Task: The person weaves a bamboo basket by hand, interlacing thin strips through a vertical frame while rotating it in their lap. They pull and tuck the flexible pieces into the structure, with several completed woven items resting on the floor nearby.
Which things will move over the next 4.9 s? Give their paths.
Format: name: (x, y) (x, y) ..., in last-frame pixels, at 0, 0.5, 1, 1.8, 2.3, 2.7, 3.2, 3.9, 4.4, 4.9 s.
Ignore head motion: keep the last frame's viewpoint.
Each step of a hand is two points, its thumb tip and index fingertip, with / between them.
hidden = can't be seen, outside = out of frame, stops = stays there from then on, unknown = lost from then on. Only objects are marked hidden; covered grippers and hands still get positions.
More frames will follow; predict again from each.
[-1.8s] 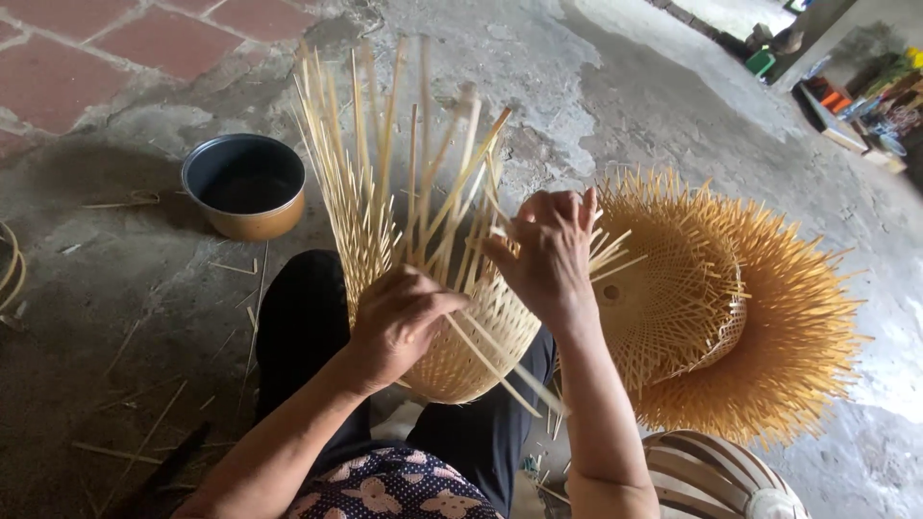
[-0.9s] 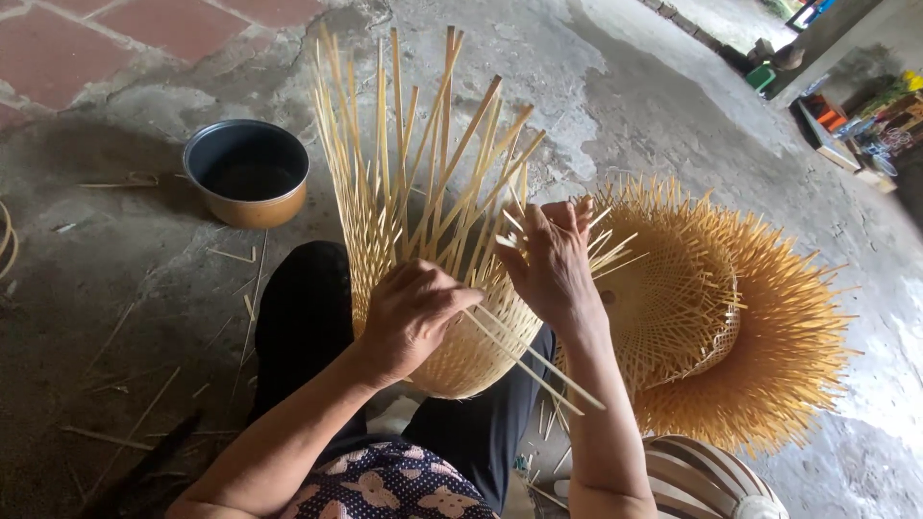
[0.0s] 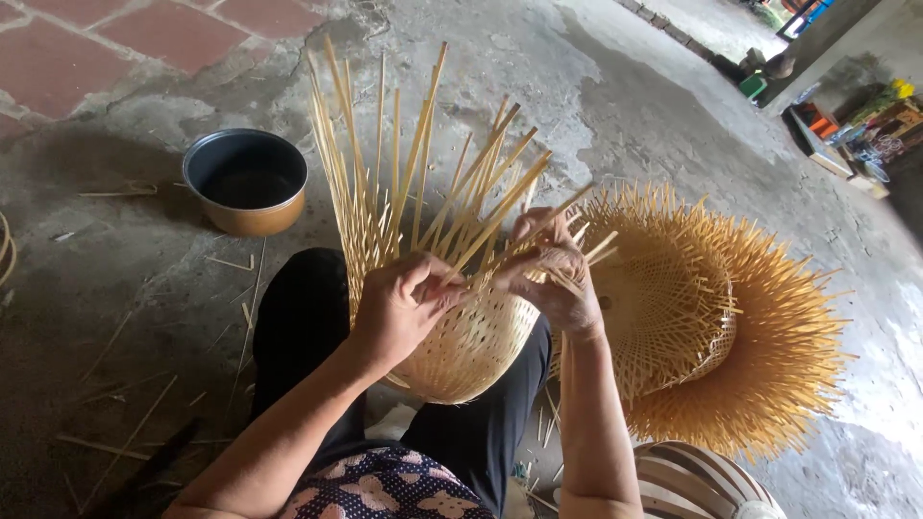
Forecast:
left hand: (464, 292)/(449, 278) (459, 291)/(459, 282) (458, 269)/(455, 212) (458, 285)/(441, 265) (461, 294)/(460, 248) (466, 298)/(468, 289) (476, 299)/(474, 289) (404, 298)/(417, 289) (421, 300)/(424, 285) (422, 297)/(421, 280)
right hand: (494, 298)/(506, 281) (517, 238)/(525, 241) (532, 234)/(535, 233) (534, 226)/(535, 227) (520, 228)/(531, 231) (536, 230)/(539, 209) (509, 231)/(515, 206) (462, 256)/(468, 222) (451, 259)/(464, 217) (459, 292)/(480, 251)

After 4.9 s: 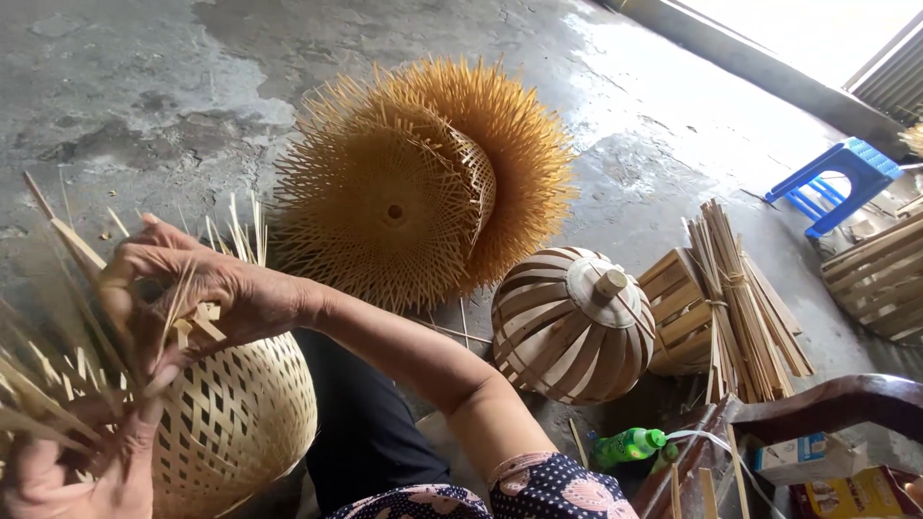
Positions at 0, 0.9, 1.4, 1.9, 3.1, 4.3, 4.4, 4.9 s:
partly woven bamboo basket: (159, 396) (163, 384) (161, 381) (160, 382) (153, 384) (140, 379) (149, 375) (143, 364)
left hand: (149, 426)/(132, 412) (196, 361)/(153, 352) (223, 351)/(192, 359) (226, 361)/(186, 358) (199, 380)/(193, 376) (188, 374)/(172, 350) (191, 374)/(183, 352) (281, 288)/(277, 270)
right hand: (199, 377)/(160, 335) (224, 285)/(217, 265) (211, 290)/(193, 252) (213, 291)/(203, 263) (181, 306)/(183, 279) (259, 393)/(278, 326) (258, 408)/(275, 316) (310, 351)/(338, 249)

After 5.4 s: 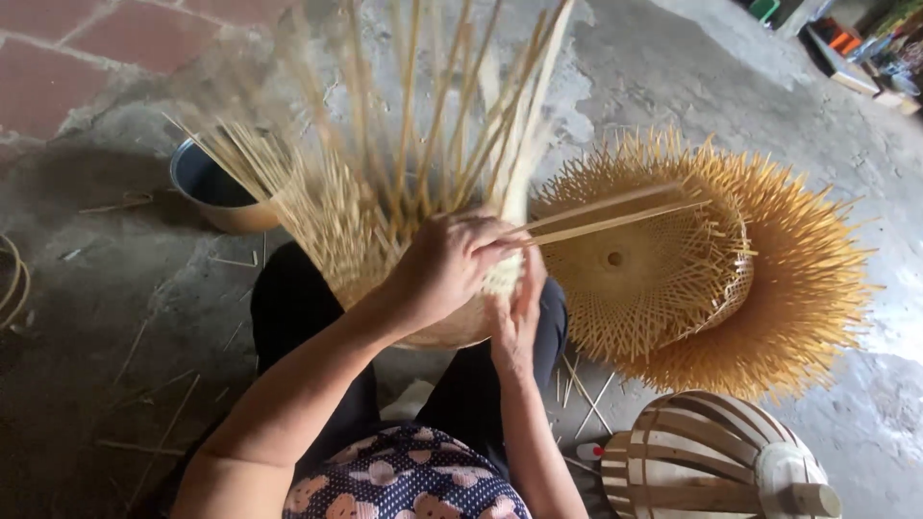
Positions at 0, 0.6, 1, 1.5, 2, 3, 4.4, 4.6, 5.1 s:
partly woven bamboo basket: (418, 238) (416, 255) (409, 257) stops
left hand: (513, 249)/(521, 235) (506, 259)/(523, 241) (465, 276)/(469, 256) (460, 279)/(467, 275) (469, 285)/(472, 273) (470, 257)/(455, 235) (453, 284)/(455, 267) (410, 245)/(396, 203) (429, 264)/(423, 240)
right hand: (491, 289)/(527, 244) (493, 308)/(533, 267) (474, 320)/(514, 274) (503, 227)/(505, 225) (488, 243)/(493, 235) (503, 221)/(549, 186) (490, 224)/(502, 217) (497, 224)/(505, 217) (502, 225)/(509, 221)

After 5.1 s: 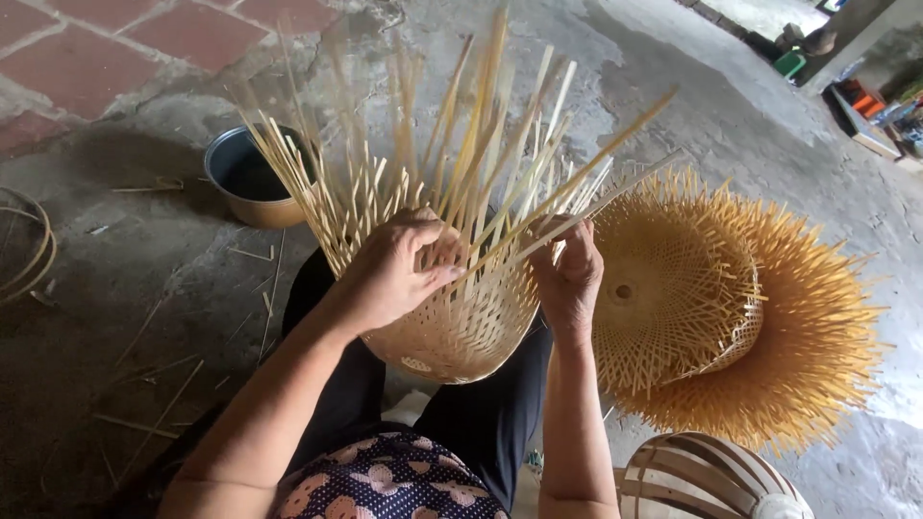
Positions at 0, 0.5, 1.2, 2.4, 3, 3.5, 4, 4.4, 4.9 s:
partly woven bamboo basket: (437, 259) (442, 261) (448, 261) (422, 268) (413, 265) (431, 250) (423, 264) (432, 260) (431, 258)
left hand: (456, 270)/(453, 246) (457, 271)/(452, 250) (484, 293)/(485, 288) (478, 264)/(459, 258) (362, 267)/(370, 253) (407, 286)/(407, 280) (459, 283)/(459, 260) (460, 286)/(457, 281) (465, 272)/(465, 249)
right hand: (529, 239)/(537, 236) (537, 238)/(546, 237) (536, 228)/(547, 219) (503, 243)/(532, 203) (473, 236)/(493, 205) (498, 236)/(484, 224) (489, 266)/(500, 255) (485, 260)/(487, 233) (486, 281)/(497, 276)

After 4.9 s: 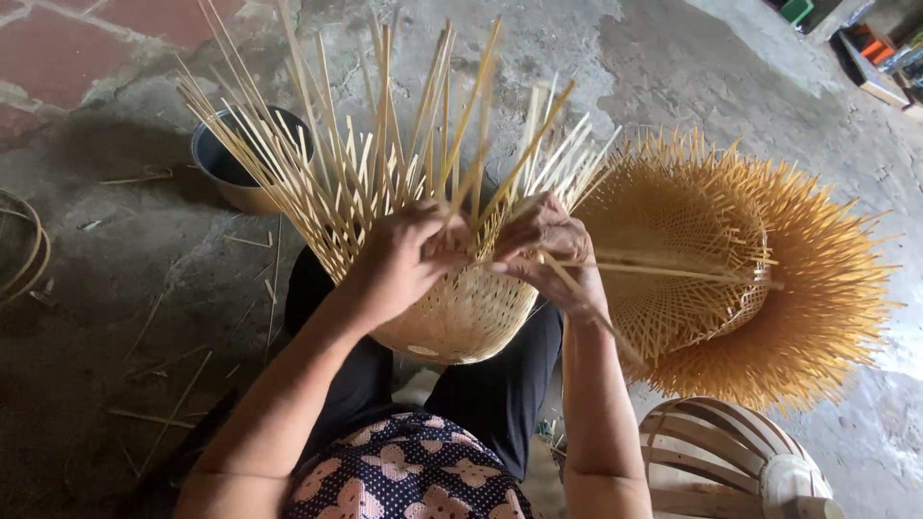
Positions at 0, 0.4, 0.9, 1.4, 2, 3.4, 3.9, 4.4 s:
partly woven bamboo basket: (433, 245) (441, 246) (426, 252) (435, 272) (435, 250) (442, 250) (439, 246) (434, 251)
left hand: (469, 258)/(467, 234) (464, 263)/(463, 254) (470, 256)/(476, 246) (484, 271)/(476, 257) (474, 263)/(467, 263) (456, 271)/(469, 260) stops
right hand: (491, 265)/(501, 260) (496, 234)/(505, 199) (535, 194)/(566, 158) (532, 201)/(534, 202) (491, 231)/(492, 214) (523, 230)/(537, 219) (479, 234)/(496, 212) (513, 206)/(517, 185)

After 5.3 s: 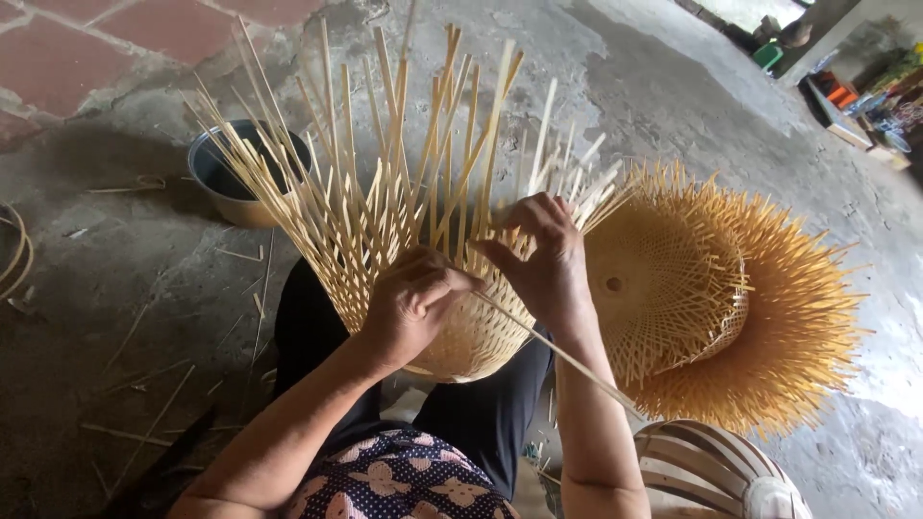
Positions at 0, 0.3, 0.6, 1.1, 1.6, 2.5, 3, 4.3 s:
left hand: (463, 283)/(470, 286) (463, 278)/(468, 288) (468, 280)/(460, 268) (468, 273)/(471, 245) (492, 214)/(507, 173) (503, 222)/(514, 200) (509, 239)/(522, 182) (517, 275)/(514, 259)
right hand: (477, 247)/(496, 221) (475, 250)/(482, 232) (505, 247)/(514, 235) (583, 243)/(591, 234) (542, 262)/(548, 250) (526, 265)/(541, 264) (505, 291)/(530, 286) (540, 255)/(576, 219)

